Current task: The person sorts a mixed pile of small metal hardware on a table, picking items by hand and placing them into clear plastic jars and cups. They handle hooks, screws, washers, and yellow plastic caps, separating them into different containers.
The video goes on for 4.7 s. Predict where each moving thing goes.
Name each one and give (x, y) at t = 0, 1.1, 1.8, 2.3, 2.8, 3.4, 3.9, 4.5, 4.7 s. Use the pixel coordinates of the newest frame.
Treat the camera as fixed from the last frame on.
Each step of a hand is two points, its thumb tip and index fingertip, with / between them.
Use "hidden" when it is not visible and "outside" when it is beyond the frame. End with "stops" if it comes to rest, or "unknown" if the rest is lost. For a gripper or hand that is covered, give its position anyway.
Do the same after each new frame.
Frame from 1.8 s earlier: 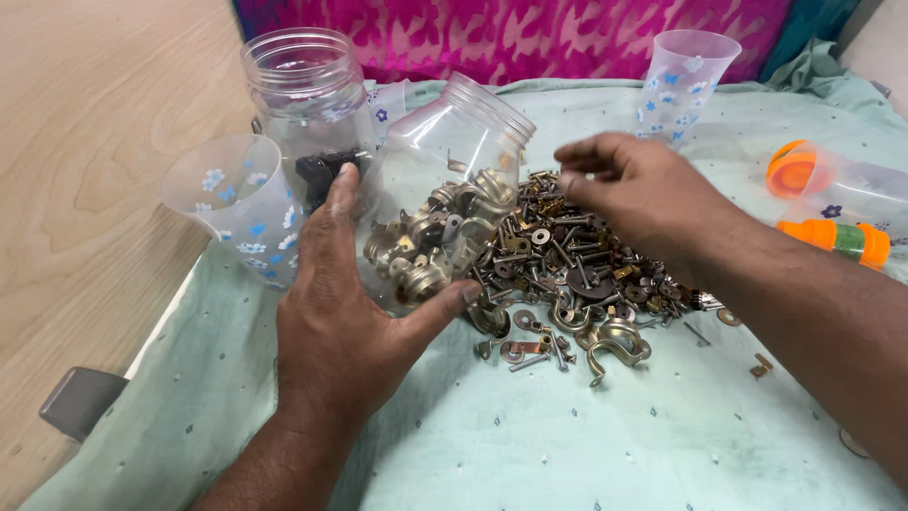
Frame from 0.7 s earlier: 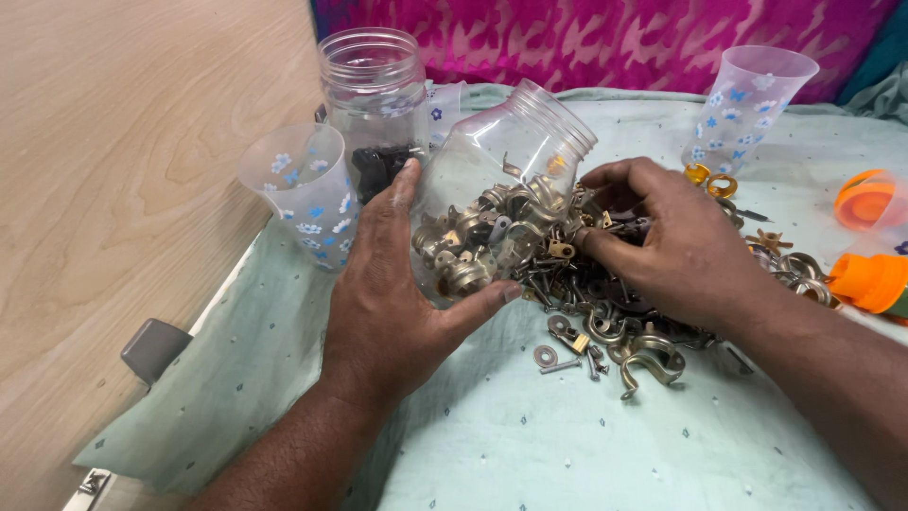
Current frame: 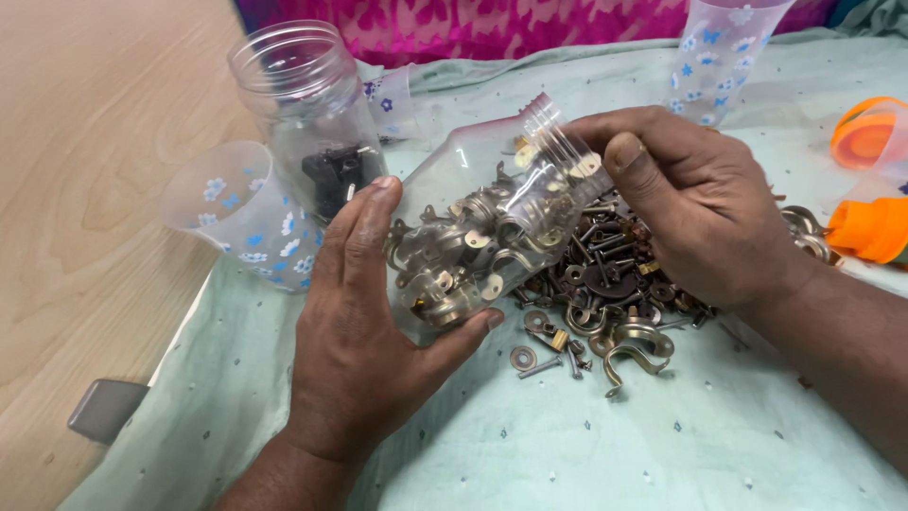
clear plastic jar of metal clamps: (485, 224) (465, 207) (413, 177) (407, 177) (483, 228) (465, 207) (444, 197) (408, 222) (395, 232)
left hand: (486, 322)/(381, 183) (491, 310)/(369, 176) (459, 268)/(313, 186) (443, 264)/(308, 185) (500, 327)/(387, 187) (488, 305)/(365, 198) (478, 285)/(348, 189) (467, 329)/(322, 235) (462, 332)/(317, 243)
right hand: (604, 147)/(564, 133) (585, 159)/(589, 127) (546, 335)/(526, 276) (595, 351)/(561, 280) (632, 121)/(656, 53) (564, 323)/(533, 238) (556, 260)/(546, 223) (608, 214)/(611, 195) (536, 308)/(522, 238)

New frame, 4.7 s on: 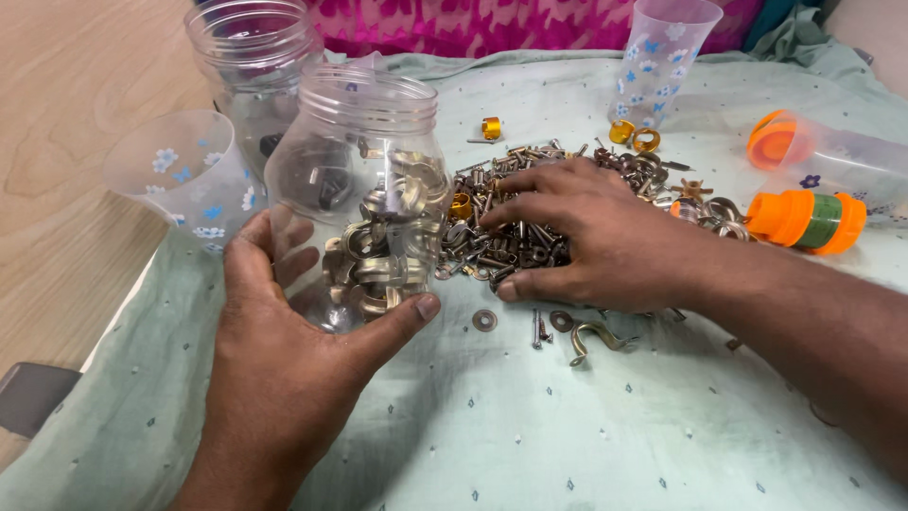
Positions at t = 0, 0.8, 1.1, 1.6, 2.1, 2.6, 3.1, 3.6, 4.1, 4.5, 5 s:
clear plastic jar of metal clamps: (362, 199) (412, 228) (407, 222) (362, 199) (374, 209) (331, 193) (344, 200) (362, 205) (337, 198) (302, 186) (370, 210)
metal U-shaped clamp: hidden hidden hidden hidden hidden hidden (466, 179) (515, 134) hidden hidden hidden
left hand: (430, 300)/(277, 209) (423, 336)/(293, 192) (429, 327)/(288, 189) (421, 300)/(248, 196) (426, 309)/(254, 194) (401, 281)/(219, 222) (410, 291)/(230, 209) (424, 296)/(241, 202) (403, 281)/(221, 212) (342, 266)/(244, 220) (424, 304)/(255, 206)
right hand: (501, 281)/(488, 213) (511, 133)/(485, 120) (518, 119)/(498, 111) (479, 180)/(487, 141) (513, 73)/(478, 115) (431, 231)/(433, 212) (479, 185)/(473, 172) (498, 148)/(500, 125) (479, 143)/(469, 133) (437, 236)/(449, 222) (489, 90)/(450, 112)

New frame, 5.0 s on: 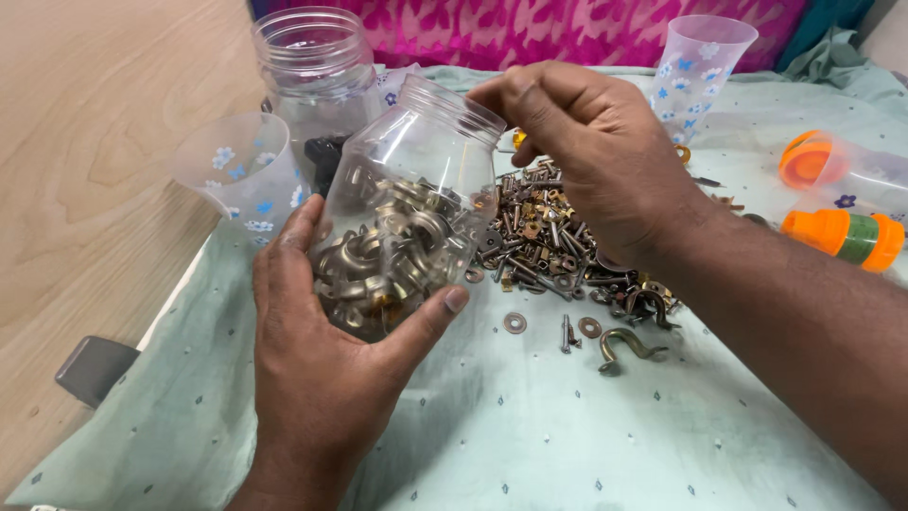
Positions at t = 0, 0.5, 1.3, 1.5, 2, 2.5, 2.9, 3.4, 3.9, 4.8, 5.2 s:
clear plastic jar of metal clamps: (409, 207) (411, 202) (415, 209) (411, 207) (412, 208) (422, 213) (421, 214) (425, 216) (424, 211) stops
golden yellow cap: (682, 155) (682, 155) (682, 155) (652, 158) (566, 168) (463, 180) (479, 221) (481, 223) (480, 218) stops
golden yellow cap: (641, 144) (641, 144) (641, 144) (641, 144) (641, 144) (641, 144) (641, 144) (599, 110) (558, 77) (474, 184) (471, 184)
right hand: (525, 98)/(486, 118) (483, 218)/(487, 190) (543, 91)/(515, 109) (581, 158)/(605, 135) (653, 136)/(642, 119) (514, 102)/(490, 100) (593, 163)/(620, 134) (627, 154)/(625, 138) (586, 64)/(589, 27) (535, 176)/(558, 157) (559, 170)/(561, 160)

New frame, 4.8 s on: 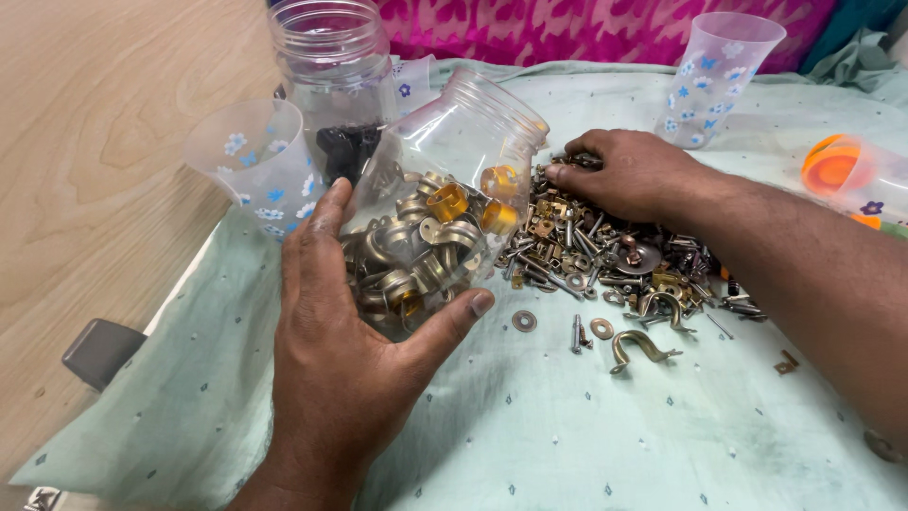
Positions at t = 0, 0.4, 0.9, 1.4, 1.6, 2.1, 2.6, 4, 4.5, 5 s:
clear plastic jar of metal clamps: (441, 203) (439, 204) (439, 208) (433, 212) (435, 212) (435, 208) (435, 211) (439, 212) (421, 202) (438, 194)
golden yellow cap: hidden hidden hidden (548, 86) (513, 106) hidden hidden hidden hidden hidden
left hand: (482, 304)/(335, 183) (480, 304)/(330, 189) (483, 305)/(332, 185) (478, 309)/(328, 190) (479, 310)/(326, 189) (480, 306)/(324, 187) (479, 308)/(325, 188) (487, 319)/(310, 167) (479, 303)/(310, 172) (486, 296)/(332, 170)
right hand: (552, 175)/(575, 156) (577, 170)/(579, 159) (535, 158)/(531, 127) (560, 69)/(557, 62) (534, 101)/(527, 85) (531, 193)/(545, 172) (533, 215)/(554, 212) (559, 218)/(566, 191) (564, 201)/(574, 183) (570, 200)/(563, 174)

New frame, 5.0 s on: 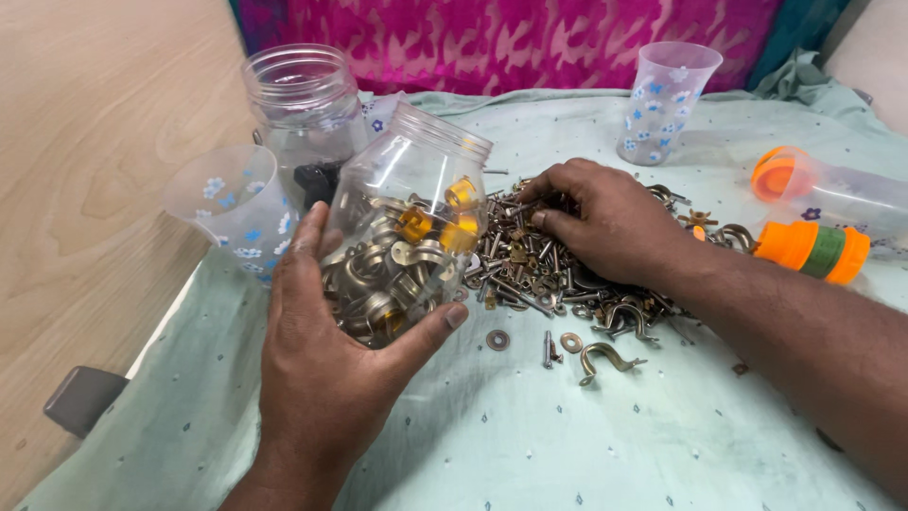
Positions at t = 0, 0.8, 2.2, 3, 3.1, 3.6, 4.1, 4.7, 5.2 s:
clear plastic jar of metal clamps: (406, 224) (401, 224) (391, 224) (387, 230) (379, 223) (320, 203) (481, 88) (505, 82) (505, 82)
golden yellow cap: (414, 223) (412, 225) (402, 223) (398, 226) (388, 221) hidden hidden hidden hidden
golden yellow cap: (458, 234) (456, 238) (447, 232) (442, 235) (434, 225) hidden hidden hidden hidden
golden yellow cap: (461, 194) (459, 200) (449, 193) (444, 196) (436, 189) hidden hidden hidden hidden
long steel bolt: hidden (576, 166) (631, 172) hidden hidden hidden hidden hidden hidden
large round metal washer: (591, 274) (591, 274) (591, 274) (577, 244) (589, 216) (576, 226) (547, 221) (546, 226) (574, 258)
left hand: (456, 317)/(304, 207) (454, 320)/(306, 212) (446, 311)/(298, 216) (447, 315)/(289, 218) (433, 315)/(286, 230) (380, 293)/(315, 236) (519, 141)/(428, 79) (485, 150)/(450, 156) (512, 166)/(503, 163)
right hand: (535, 221)/(528, 197) (593, 164)/(588, 151) (625, 181)/(618, 161) (580, 252)/(596, 243) (589, 222)/(590, 224) (593, 244)/(578, 225) (579, 248)/(550, 215) (567, 244)/(550, 229) (553, 172)/(589, 125)

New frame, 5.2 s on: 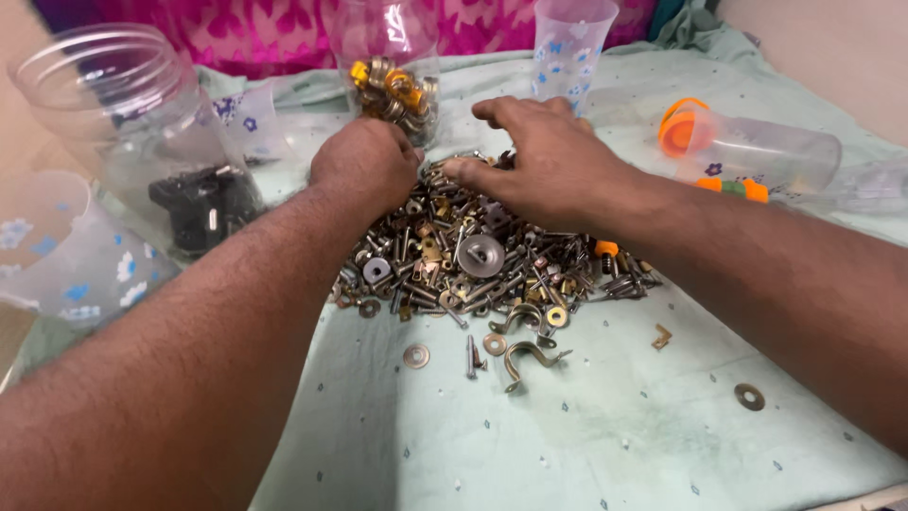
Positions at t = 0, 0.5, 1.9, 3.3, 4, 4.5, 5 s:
plastic cup with purple flowers: (253, 124) (253, 124) (253, 124) (267, 85) (266, 253) (324, 286) (152, 353)
thick dark bolt: hidden hidden (459, 231) (462, 249) (506, 158) (474, 156) hidden
left hand: (411, 164)/(403, 160) (419, 172)/(424, 143) (311, 269)/(233, 238) (310, 141)/(320, 112) (331, 238)/(104, 190) (341, 355)/(260, 214) (282, 385)/(72, 316)
right hand: (447, 172)/(482, 111) (454, 227)/(468, 185) (476, 251)/(494, 238) (488, 260)/(502, 240) (519, 176)/(526, 171) (491, 104)/(521, 76) (456, 245)/(469, 216)

